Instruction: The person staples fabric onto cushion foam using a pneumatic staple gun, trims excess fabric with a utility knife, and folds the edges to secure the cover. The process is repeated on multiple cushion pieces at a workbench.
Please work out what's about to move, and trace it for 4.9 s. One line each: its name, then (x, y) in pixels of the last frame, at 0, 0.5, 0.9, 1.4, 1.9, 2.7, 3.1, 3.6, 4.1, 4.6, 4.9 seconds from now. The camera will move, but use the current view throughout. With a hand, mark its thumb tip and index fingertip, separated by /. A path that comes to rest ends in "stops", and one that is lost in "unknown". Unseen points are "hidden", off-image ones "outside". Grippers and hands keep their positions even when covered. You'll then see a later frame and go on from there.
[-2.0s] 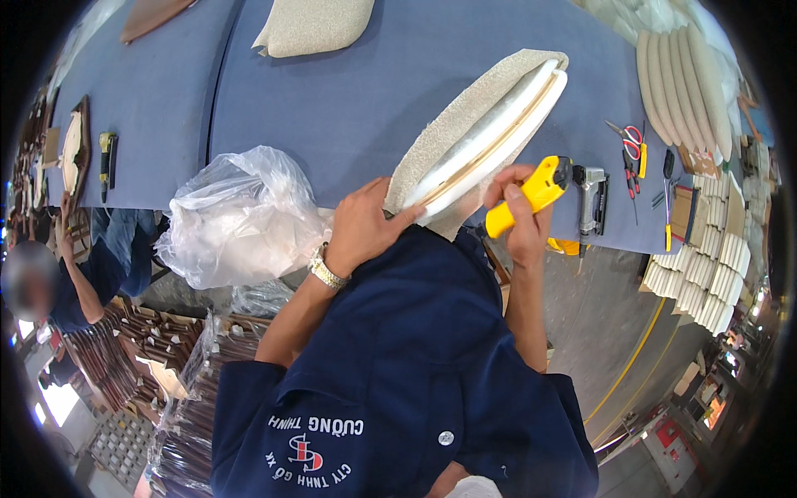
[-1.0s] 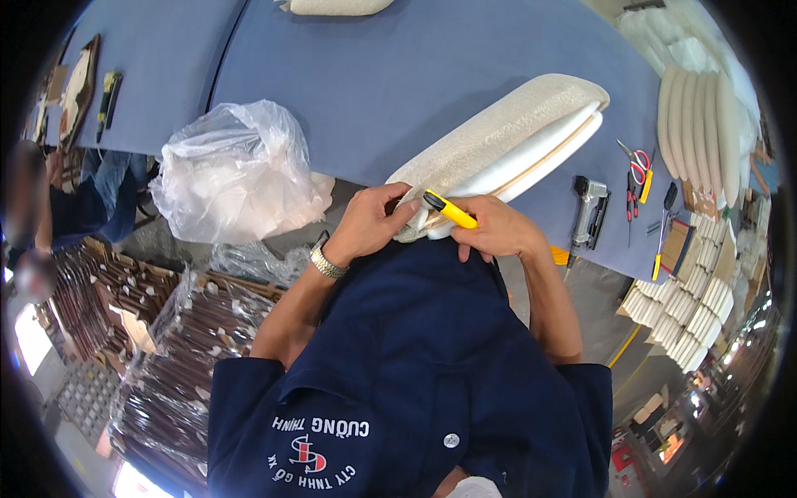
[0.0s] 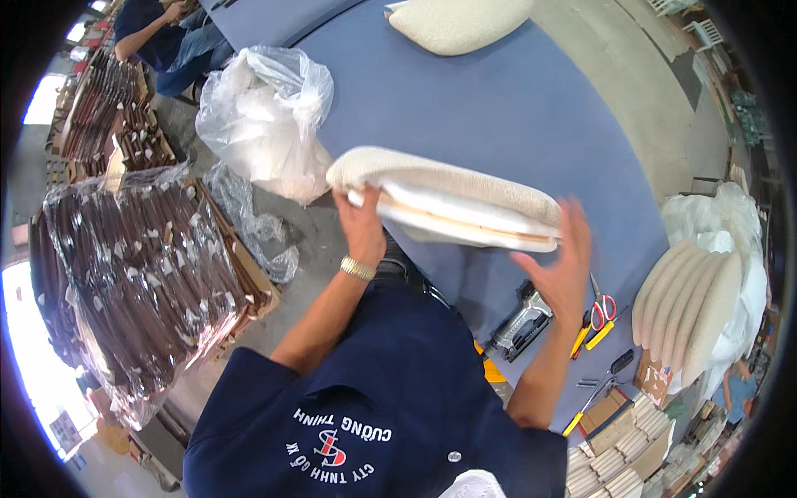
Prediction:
beige fabric-covered foam cushion: (446, 202) (470, 208) (491, 201) (486, 193) (485, 189) (488, 194) (491, 196) (493, 195) (515, 193) (520, 188) (532, 203)
left hand: (378, 189)/(348, 173) (490, 128)/(463, 89) (534, 135)/(532, 101) (535, 134)/(531, 104) (535, 134)/(531, 106) (542, 138)/(535, 111) (527, 131)/(526, 104) (547, 150)/(551, 104) (546, 167)/(553, 124) (547, 169)/(552, 125) (567, 179)/(571, 132)
right hand: (525, 256)/(563, 209) (478, 233)/(498, 218) (544, 114)/(551, 117) (545, 124)/(559, 113) (549, 126)/(558, 111) (554, 129)/(561, 116) (566, 142)/(570, 134) (573, 136)/(574, 136) (561, 147)/(567, 137) (559, 146)/(563, 136) (595, 187)/(595, 185)

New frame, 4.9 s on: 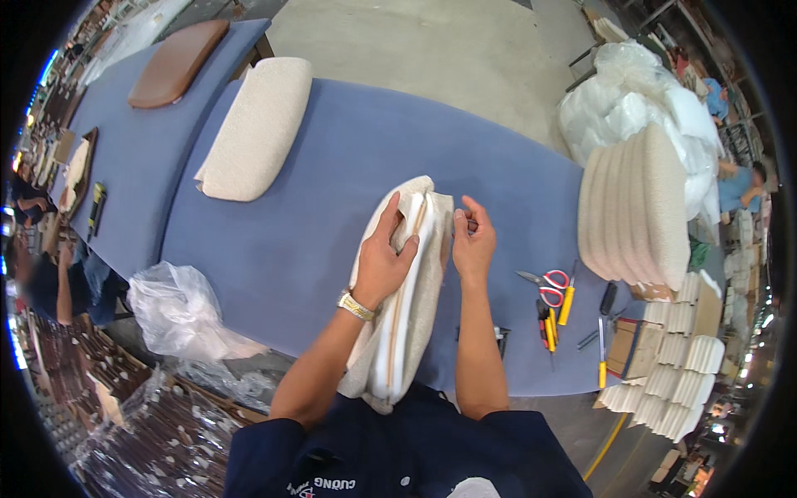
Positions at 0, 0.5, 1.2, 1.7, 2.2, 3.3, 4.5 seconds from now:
beige fabric-covered foam cushion: (398, 293) (400, 297) (335, 322) (348, 328) (349, 325) (348, 366) (355, 360)
left hand: (416, 243)/(393, 194) (340, 305)/(336, 298) (287, 287)/(278, 266) (375, 340)/(393, 313) (363, 342)/(387, 323) (374, 347)/(385, 319) (380, 360)/(391, 321)
right hand: (455, 212)/(456, 207) (454, 217)/(464, 213) (397, 356)/(400, 347) (390, 361)/(390, 364) (389, 353)/(379, 357) (383, 364)/(367, 367) (383, 365)/(375, 360)

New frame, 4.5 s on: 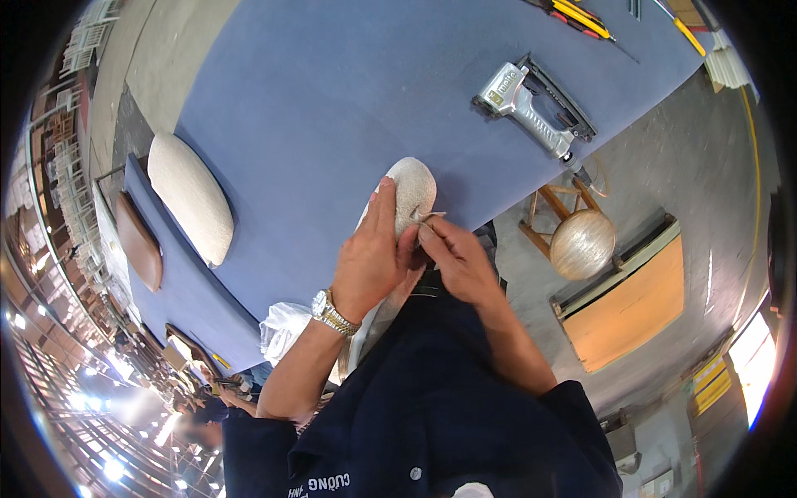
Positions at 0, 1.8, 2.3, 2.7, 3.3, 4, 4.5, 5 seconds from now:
beige fabric-covered foam cushion: (390, 255) (374, 250) (375, 250) (375, 246) (372, 243) (396, 268) (402, 237) (361, 188)
silver pneumatic staple gun: (529, 110) (456, 265) (450, 263) (441, 274) (450, 271) (498, 88) (502, 104) (502, 104)
left hand: (415, 230)/(384, 182) (423, 240)/(395, 180) (407, 235)/(380, 178) (408, 242)/(380, 185) (409, 238)/(393, 186) (457, 225)/(404, 191) (370, 311)/(383, 290) (351, 246)/(364, 220)
right hand: (425, 230)/(418, 232) (450, 278)/(452, 225) (443, 276)/(444, 226) (440, 284)/(441, 236) (445, 287)/(450, 232) (494, 126)/(501, 105) (431, 160)/(423, 147) (427, 212)/(437, 216)

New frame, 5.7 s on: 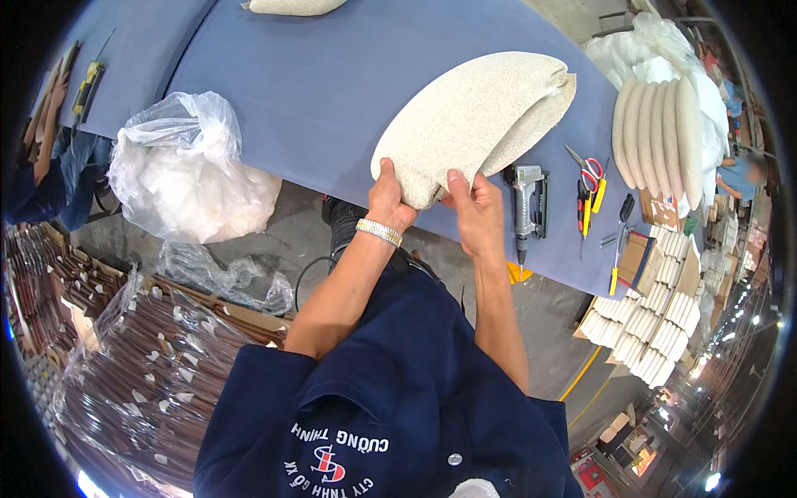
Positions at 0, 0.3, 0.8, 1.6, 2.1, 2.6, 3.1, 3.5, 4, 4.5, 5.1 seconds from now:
beige fabric-covered foam cushion: (473, 124) (455, 89) (444, 74) (441, 74) (434, 72) (435, 72) (437, 74) (428, 70) (428, 71) (432, 73) (436, 73)
left hand: (384, 159)/(408, 155) (369, 154)/(358, 146) (387, 170)/(384, 141) (379, 168)/(369, 125) (384, 175)/(376, 139) (380, 172)/(372, 131) (382, 176)/(379, 137) (384, 173)/(377, 134) (387, 175)/(388, 143) (388, 176)/(376, 134) (367, 166)/(361, 127)
right hand: (450, 172)/(443, 174) (410, 132)/(401, 133) (397, 119)/(401, 143) (394, 132)/(402, 134) (387, 125)/(383, 124) (387, 133)/(383, 130) (384, 122)/(394, 134) (395, 110)/(394, 117) (392, 117)/(397, 120) (396, 133)/(396, 129) (381, 135)/(382, 125)

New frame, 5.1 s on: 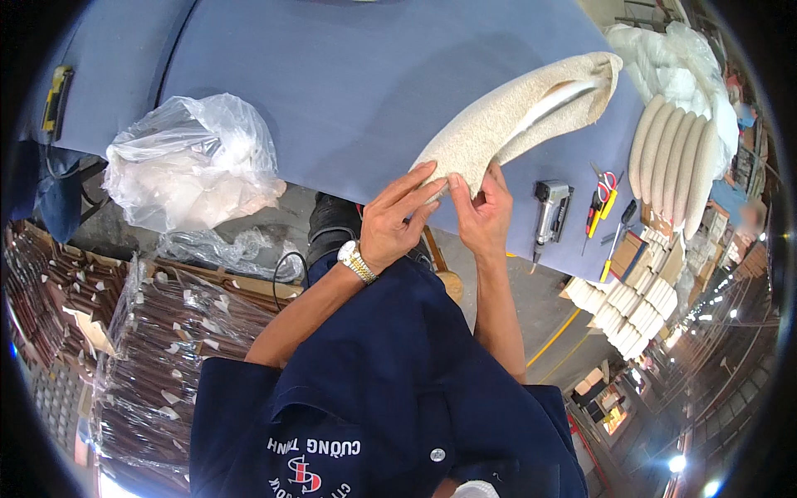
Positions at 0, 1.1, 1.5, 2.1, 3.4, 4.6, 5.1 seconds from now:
beige fabric-covered foam cushion: (517, 122) (541, 155) (537, 158) (527, 157) (533, 149) (531, 181) (534, 172)
silver pneumatic staple gun: (550, 209) (549, 194) (550, 244) (513, 255) (524, 251) (545, 205) (545, 205)
left hand: (434, 205)/(434, 169) (469, 207)/(447, 160) (468, 208)/(450, 161) (461, 222)/(464, 173) (447, 211)/(462, 160) (397, 169)/(407, 130) (550, 139)/(544, 121)
right hand: (453, 179)/(452, 165) (535, 206)/(557, 196) (527, 247)/(535, 229) (497, 267)/(503, 252) (504, 259)/(517, 240) (565, 169)/(543, 170) (565, 165)/(540, 165)

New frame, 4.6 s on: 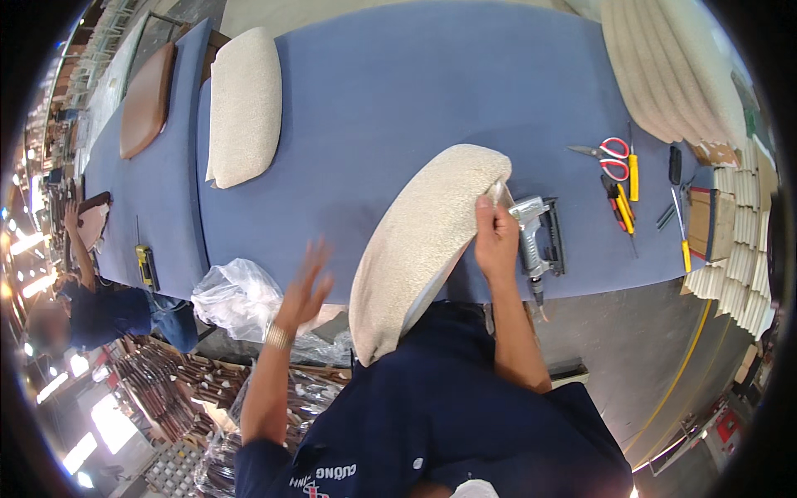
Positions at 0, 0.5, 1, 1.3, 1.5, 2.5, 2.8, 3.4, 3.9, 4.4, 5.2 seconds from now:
beige fabric-covered foam cushion: (421, 243) (420, 231) (432, 224) (436, 227) (435, 230) (428, 218) (430, 222) (433, 219) (419, 221) (423, 229) (426, 226)
silver pneumatic staple gun: (537, 234) (537, 234) (537, 234) (532, 227) (557, 226) (509, 229) (503, 237) (496, 246) (496, 245) (500, 242) (491, 255)
left hand: (331, 279)/(329, 246) (447, 177)/(455, 154) (451, 214)/(447, 161) (457, 214)/(451, 160) (460, 214)/(452, 162) (456, 226)/(455, 164) (451, 230)/(452, 166) (450, 233)/(451, 163) (423, 191)/(423, 155) (455, 242)/(444, 185) (441, 246)/(437, 186)
right hand: (480, 196)/(470, 208) (469, 195)/(451, 210) (484, 227)/(470, 227) (517, 244)/(543, 220) (532, 245)/(553, 224) (496, 249)/(498, 197) (489, 258)/(496, 204) (482, 270)/(488, 212) (482, 256)/(487, 208) (488, 253)/(489, 207) (474, 267)/(482, 218)

